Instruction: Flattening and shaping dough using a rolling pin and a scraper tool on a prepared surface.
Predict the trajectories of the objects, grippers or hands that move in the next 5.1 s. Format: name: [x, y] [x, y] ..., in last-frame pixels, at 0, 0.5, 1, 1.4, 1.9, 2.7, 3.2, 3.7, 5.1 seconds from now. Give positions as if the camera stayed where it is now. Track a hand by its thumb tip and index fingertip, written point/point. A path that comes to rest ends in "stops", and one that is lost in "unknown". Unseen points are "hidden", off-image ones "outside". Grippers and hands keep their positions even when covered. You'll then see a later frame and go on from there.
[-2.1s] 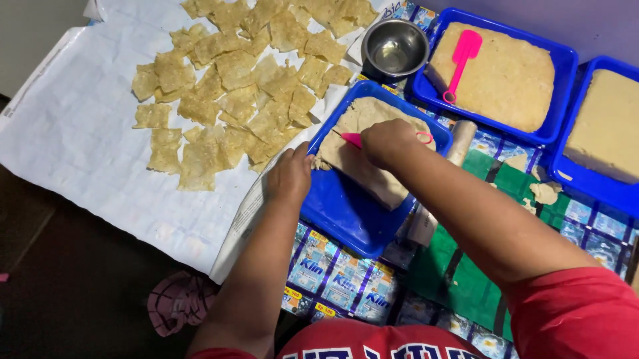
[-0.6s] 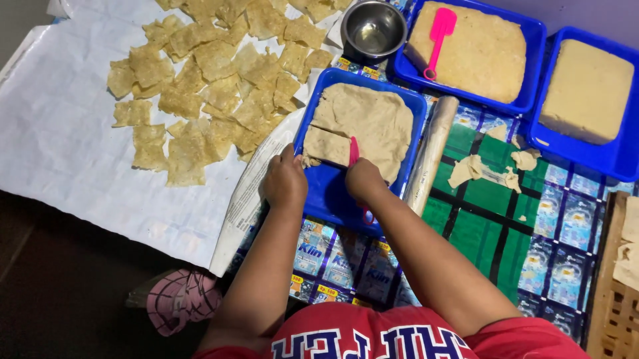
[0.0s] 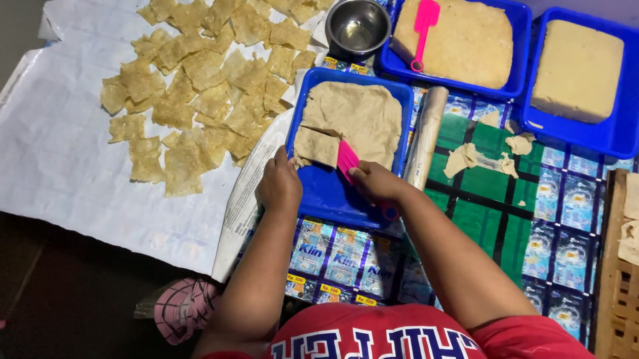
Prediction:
pink plastic spatula: [353, 170] [338, 183] [345, 200] [321, 182] [421, 197] [499, 207] [564, 202] [537, 164] [564, 238]
wooden rolling pin: [425, 142] [425, 142] [425, 142] [425, 142] [425, 142] [425, 142] [425, 142] [425, 142] [459, 176]
portion of dough: [316, 147] [316, 147] [316, 147] [315, 145] [437, 145] [504, 147] [525, 146] [520, 150] [520, 150]
left hand: [292, 161]/[282, 149] [291, 162]/[280, 144] [289, 175]/[301, 145] [289, 169]/[304, 142] [391, 168]/[429, 143] [458, 164]/[481, 146] [508, 173]/[519, 149] [459, 141]/[472, 126] [405, 226]/[389, 196]
right hand: [352, 172]/[355, 182] [338, 180]/[342, 189] [336, 196]/[338, 212] [321, 179]/[322, 193] [422, 190]/[415, 200] [497, 206]/[492, 213] [565, 218]/[564, 210] [544, 183]/[539, 171] [555, 257]/[559, 238]

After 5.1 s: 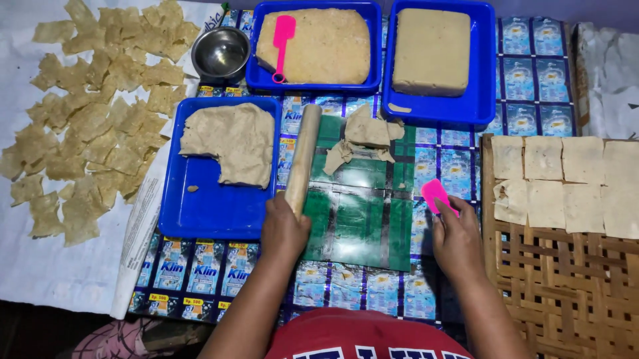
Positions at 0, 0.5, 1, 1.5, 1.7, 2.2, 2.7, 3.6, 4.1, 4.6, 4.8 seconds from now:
wooden rolling pin: [302, 168] [360, 165] [374, 131] [370, 142] [371, 147] [375, 148] [368, 166] [352, 187] [361, 161] [352, 176] [349, 190]
left hand: [303, 222]/[283, 197] [311, 203]/[315, 170] [348, 121]/[340, 129] [340, 127]/[335, 137] [339, 134]/[336, 141] [343, 126]/[339, 94] [343, 154]/[338, 129] [327, 167]/[327, 144] [330, 151]/[327, 129] [330, 183]/[324, 161] [327, 207]/[323, 179]
right hand: [437, 221]/[436, 202] [378, 168]/[384, 135] [400, 123]/[412, 130] [400, 132]/[406, 139] [401, 139]/[407, 145] [401, 127]/[406, 94] [392, 161]/[394, 136] [376, 219]/[378, 192] [385, 138]/[392, 111] [381, 172]/[384, 146] [380, 199]/[387, 169]

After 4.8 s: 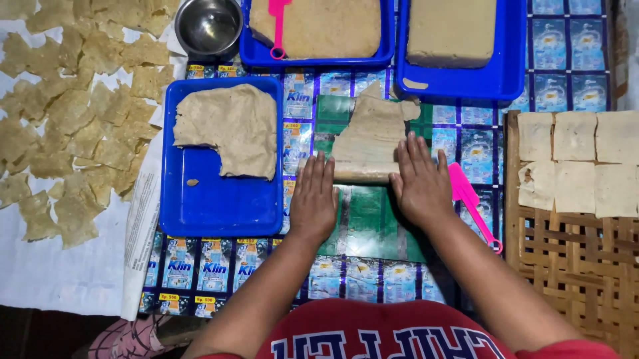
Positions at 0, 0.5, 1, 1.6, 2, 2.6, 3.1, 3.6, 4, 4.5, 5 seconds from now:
wooden rolling pin: [362, 173] [378, 142] [367, 163] [378, 150] [381, 146] [364, 166] [372, 149] [365, 173] [367, 196] [375, 251] [374, 257]
left hand: [337, 187]/[332, 158] [351, 108]/[343, 86] [340, 161]/[337, 138] [353, 128]/[343, 106] [353, 122]/[345, 98] [341, 161]/[331, 138] [334, 123]/[333, 96] [335, 148]/[330, 121] [345, 197]/[339, 168] [353, 251]/[343, 220] [354, 250]/[342, 223]
right hand: [393, 176]/[400, 143] [409, 104]/[419, 71] [395, 157]/[419, 125] [405, 122]/[417, 93] [407, 117]/[418, 90] [389, 162]/[411, 134] [399, 132]/[403, 105] [393, 153]/[398, 127] [389, 203]/[402, 171] [462, 197]/[477, 184] [464, 201]/[471, 196]

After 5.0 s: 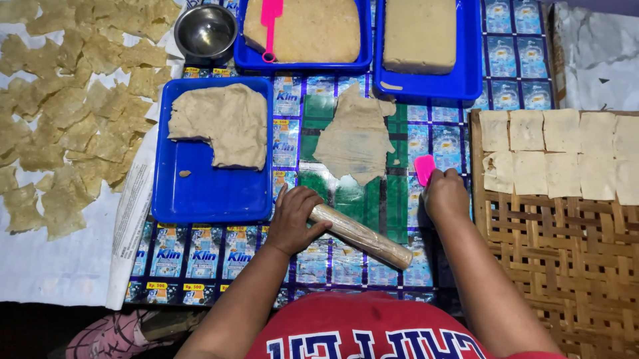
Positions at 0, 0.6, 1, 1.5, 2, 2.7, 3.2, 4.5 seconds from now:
pink plastic spatula: [426, 174] [385, 208] [388, 184] [391, 152] [433, 160] [400, 165] [356, 164] [348, 170]
wooden rolling pin: [352, 230] [350, 237] [347, 233] [350, 231] [355, 234] [354, 235] [349, 234] [336, 241]
left hand: [334, 224]/[323, 201] [332, 223]/[321, 205] [329, 217]/[323, 203] [329, 214]/[325, 201] [329, 214]/[326, 202] [329, 215]/[326, 203] [328, 215]/[323, 202] [324, 212]/[319, 211]
right hand: [432, 185]/[438, 181] [384, 218]/[393, 217] [386, 192]/[394, 195] [387, 156]/[395, 157] [437, 165]/[436, 163] [405, 165]/[408, 165] [357, 167]/[360, 164] [344, 175]/[353, 178]

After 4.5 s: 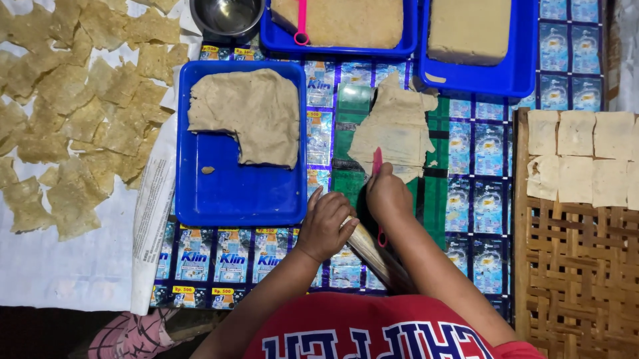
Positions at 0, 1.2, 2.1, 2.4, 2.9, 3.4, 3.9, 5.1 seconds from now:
pink plastic spatula: [377, 170] [460, 136] [424, 122] [458, 175] [452, 123] [446, 165] [451, 183] [415, 151]
right hand: [375, 177]/[383, 180] [467, 139]/[473, 140] [432, 135]/[428, 122] [466, 183]/[461, 176] [469, 129]/[457, 126] [453, 168]/[453, 173] [460, 184]/[460, 192] [416, 169]/[421, 165]

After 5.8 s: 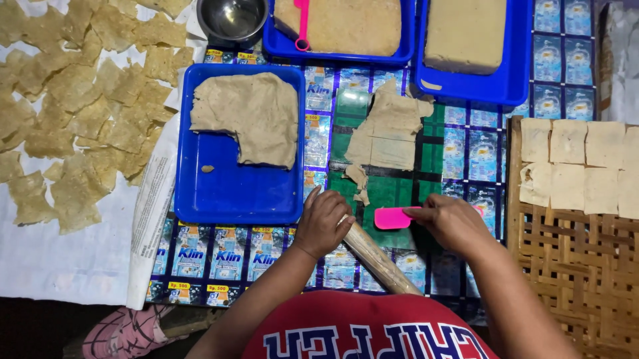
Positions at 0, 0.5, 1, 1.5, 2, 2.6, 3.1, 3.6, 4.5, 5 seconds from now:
pink plastic spatula: [405, 216] [379, 149] [424, 168] [421, 165] [411, 162] [434, 148] stops
thin dough rectangle: [392, 154] [392, 154] [392, 154] [401, 152] [390, 156] [402, 166] [467, 196] [624, 205] outside outside
left hand: [356, 218]/[348, 214] [351, 221]/[351, 218] [372, 180]/[386, 174] [390, 138]/[395, 145] [396, 143]/[394, 144] [408, 157]/[409, 152] [442, 185]/[450, 170] [610, 186]/[624, 176] outside outside
right hand: [423, 218]/[411, 216] [388, 153]/[394, 155] [416, 178]/[418, 183] [417, 176]/[413, 184] [412, 190]/[422, 179] [427, 169]/[404, 166] [494, 208]/[492, 204] [638, 225]/outside outside outside

